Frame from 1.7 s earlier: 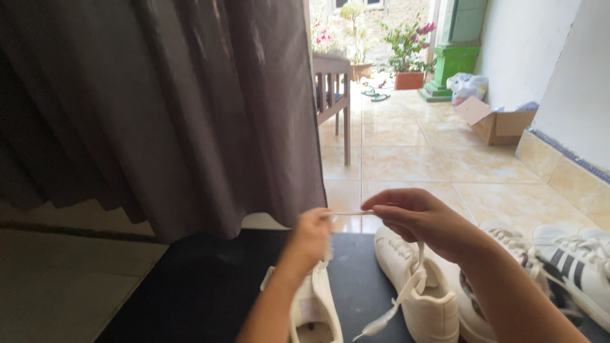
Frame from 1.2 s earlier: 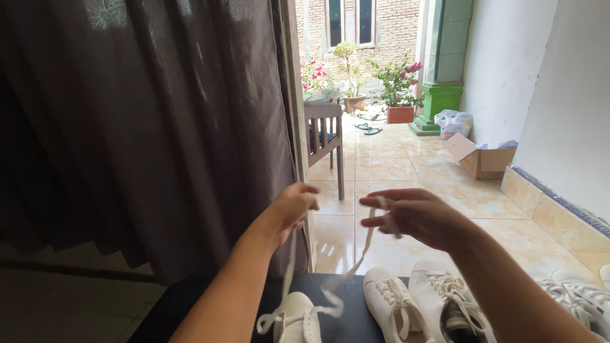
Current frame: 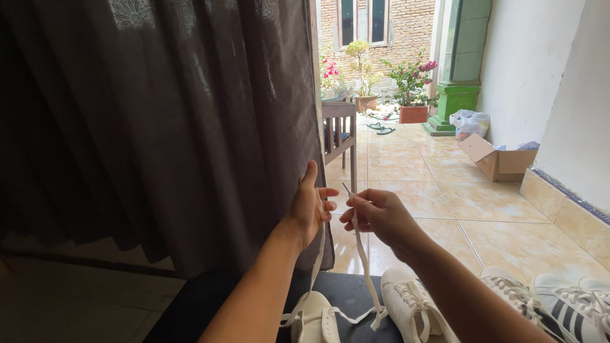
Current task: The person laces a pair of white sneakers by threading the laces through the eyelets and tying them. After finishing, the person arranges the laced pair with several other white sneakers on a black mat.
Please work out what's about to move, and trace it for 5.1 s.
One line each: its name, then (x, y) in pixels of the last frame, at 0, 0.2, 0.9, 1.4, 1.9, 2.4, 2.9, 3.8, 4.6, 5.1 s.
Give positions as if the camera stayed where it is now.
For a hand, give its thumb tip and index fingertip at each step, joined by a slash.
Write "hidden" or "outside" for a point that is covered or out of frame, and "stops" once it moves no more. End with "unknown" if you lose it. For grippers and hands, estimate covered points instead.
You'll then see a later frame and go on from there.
white sneaker: (315, 322) (315, 322) (315, 322) (329, 321) (325, 321) (331, 319) (325, 326) (325, 326) (346, 340) outside
white shoelace: (360, 250) (355, 253) (370, 229) (394, 239) (359, 215) (368, 194) (390, 203) (306, 275) (356, 293) (358, 295)
left hand: (311, 162)/(318, 173) (346, 195)/(330, 178) (327, 277)/(321, 246) (331, 313)/(324, 308) (333, 320)/(320, 307) (337, 325)/(325, 307) (345, 207)/(350, 226) (259, 284)/(246, 285) (362, 316)/(360, 313) (360, 318)/(358, 315)
right hand: (353, 199)/(347, 210) (343, 207)/(340, 217) (342, 175)/(342, 180) (372, 227)/(380, 214) (318, 134)/(327, 149) (366, 71)/(374, 86) (338, 135)/(342, 155) (345, 246)/(342, 258) (367, 299)/(364, 303) (367, 311)/(371, 314)

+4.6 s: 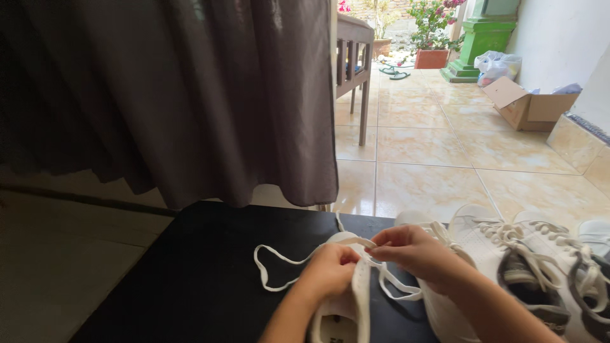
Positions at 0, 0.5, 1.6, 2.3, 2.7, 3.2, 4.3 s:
white shoelace: (358, 243) (360, 246) (313, 265) (345, 256) (271, 248) (301, 265) (357, 258)
left hand: (365, 268)/(362, 265) (362, 271)/(360, 267) (301, 230)/(296, 229) (336, 241)/(332, 243) (185, 235)/(184, 242) (276, 237)/(271, 231) (351, 262)/(339, 254)
right hand: (372, 250)/(368, 254) (371, 263)/(375, 266) (367, 274)/(366, 257) (367, 276)/(364, 256) (368, 275)/(366, 255) (367, 264)/(361, 258) (375, 247)/(374, 246)

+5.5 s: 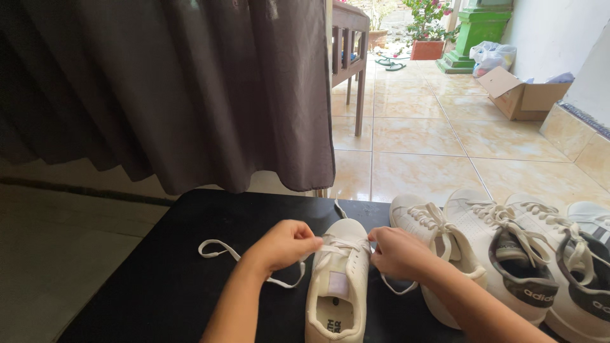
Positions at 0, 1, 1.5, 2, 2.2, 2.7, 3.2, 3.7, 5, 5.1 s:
white sneaker: (338, 281) (338, 281) (338, 281) (330, 276) (354, 278) (356, 282) (359, 285) (355, 288) stops
white shoelace: (341, 245) (347, 186) (334, 212) (349, 211) (372, 215) (361, 216) (350, 225) (344, 226) (347, 222) (349, 220)
left hand: (321, 242)/(315, 248) (322, 180)/(327, 184) (265, 199)/(270, 204) (332, 243)/(315, 227) (355, 257)/(357, 231) (352, 236)/(343, 245) (344, 237)/(345, 234) (344, 240)/(344, 235) (348, 231)/(346, 234) (347, 231)/(347, 235)
right hand: (377, 258)/(370, 242) (384, 197)/(368, 198) (432, 230)/(424, 246) (401, 200)/(389, 208) (407, 185)/(397, 186) (365, 212)/(359, 207) (354, 208)/(351, 208) (344, 213)/(343, 211) (349, 242)/(357, 236) (349, 235)/(356, 233)

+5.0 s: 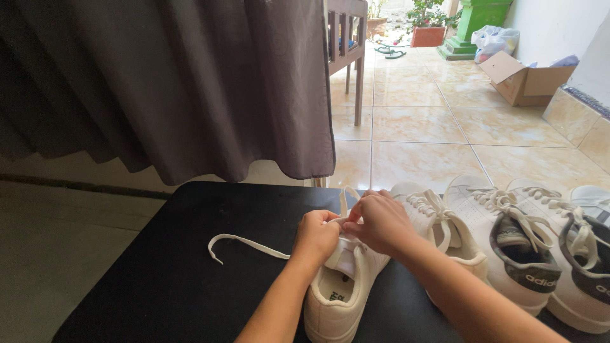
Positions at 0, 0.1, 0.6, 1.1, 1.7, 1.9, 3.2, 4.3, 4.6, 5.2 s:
white sneaker: (343, 278) (344, 276) (348, 272) (346, 268) stops
white shoelace: (343, 212) (345, 210) (348, 216) (353, 199) (366, 198) (370, 218) (357, 222) (359, 214) (337, 188) (339, 165)
left hand: (344, 220)/(342, 223) (343, 221)/(344, 224) (330, 228)/(338, 216) (330, 225)/(339, 214) (328, 227)/(335, 212) (330, 228)/(337, 214) (340, 215)/(340, 211) (339, 224)/(325, 220) (334, 174)/(342, 175) (275, 169)/(278, 161)
right hand: (345, 231)/(353, 225) (345, 224)/(352, 222) (355, 203)/(350, 212) (369, 204)/(369, 196) (398, 148)/(390, 152) (386, 188)/(386, 187) (364, 214)/(368, 214) (383, 200)/(386, 199) (345, 205)/(344, 208) (416, 162)/(415, 157)

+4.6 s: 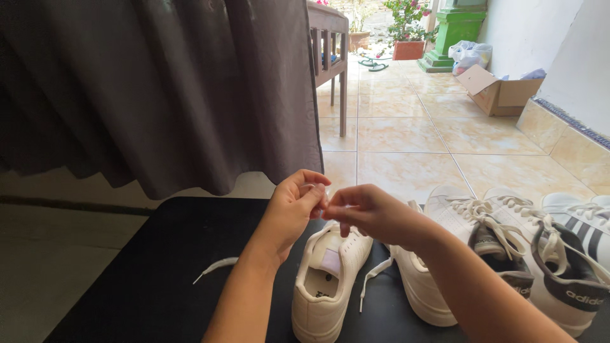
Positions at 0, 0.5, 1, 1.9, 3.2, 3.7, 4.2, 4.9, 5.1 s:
white sneaker: (330, 276) (330, 276) (330, 276) (330, 276) (334, 264) (327, 266) (326, 278) (320, 271) (320, 273)
white shoelace: (324, 200) (325, 177) (323, 209) (327, 200) (334, 220) (334, 222) (321, 219) (327, 224) (328, 219)
left hand: (321, 187)/(329, 187) (264, 182)/(267, 175) (308, 178)/(303, 167) (313, 175)/(315, 166) (323, 227)/(328, 221) (315, 220)/(313, 217) (316, 224)/(312, 225) (304, 239)/(304, 214) (304, 239)/(300, 212)
right hand: (332, 216)/(331, 219) (399, 173)/(397, 169) (329, 217)/(324, 218) (333, 217)/(333, 224) (336, 217)/(335, 212) (341, 202)/(337, 198) (322, 231)/(326, 226) (347, 227)/(351, 234) (356, 181)/(343, 190)

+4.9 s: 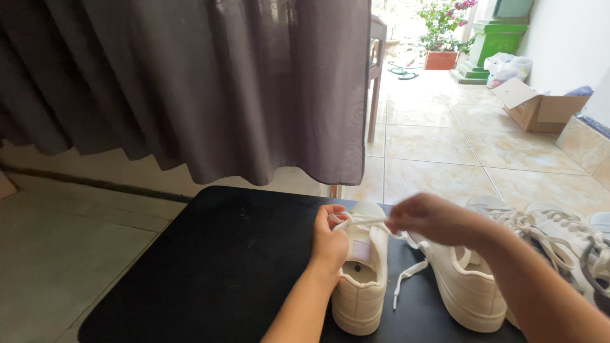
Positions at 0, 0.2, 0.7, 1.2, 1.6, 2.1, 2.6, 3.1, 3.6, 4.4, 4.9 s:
white sneaker: (361, 267) (362, 268) (367, 266) (374, 265) (369, 264) (363, 264) (363, 264) (363, 264) (371, 270) (361, 268) (363, 270)
white shoelace: (367, 222) (375, 215) (384, 203) (366, 199) (376, 194) (289, 226) (375, 200) (390, 219) (386, 228) (378, 217) (371, 218)
left hand: (341, 235)/(342, 211) (341, 235)/(338, 208) (347, 233)/(353, 212) (344, 207)/(348, 218) (346, 208)/(349, 220) (249, 213)/(252, 215) (376, 209)/(373, 221) (265, 181)/(275, 191) (369, 236)/(354, 234) (360, 234)/(367, 232) (359, 226)/(360, 228)
right hand: (389, 227)/(392, 234) (408, 180)/(392, 188) (416, 192)/(412, 211) (374, 184)/(368, 178) (391, 185)/(386, 182) (376, 225)/(366, 198) (385, 185)/(385, 205) (431, 219)/(431, 231) (389, 200)/(381, 196) (373, 225)/(372, 219) (361, 231)/(365, 225)

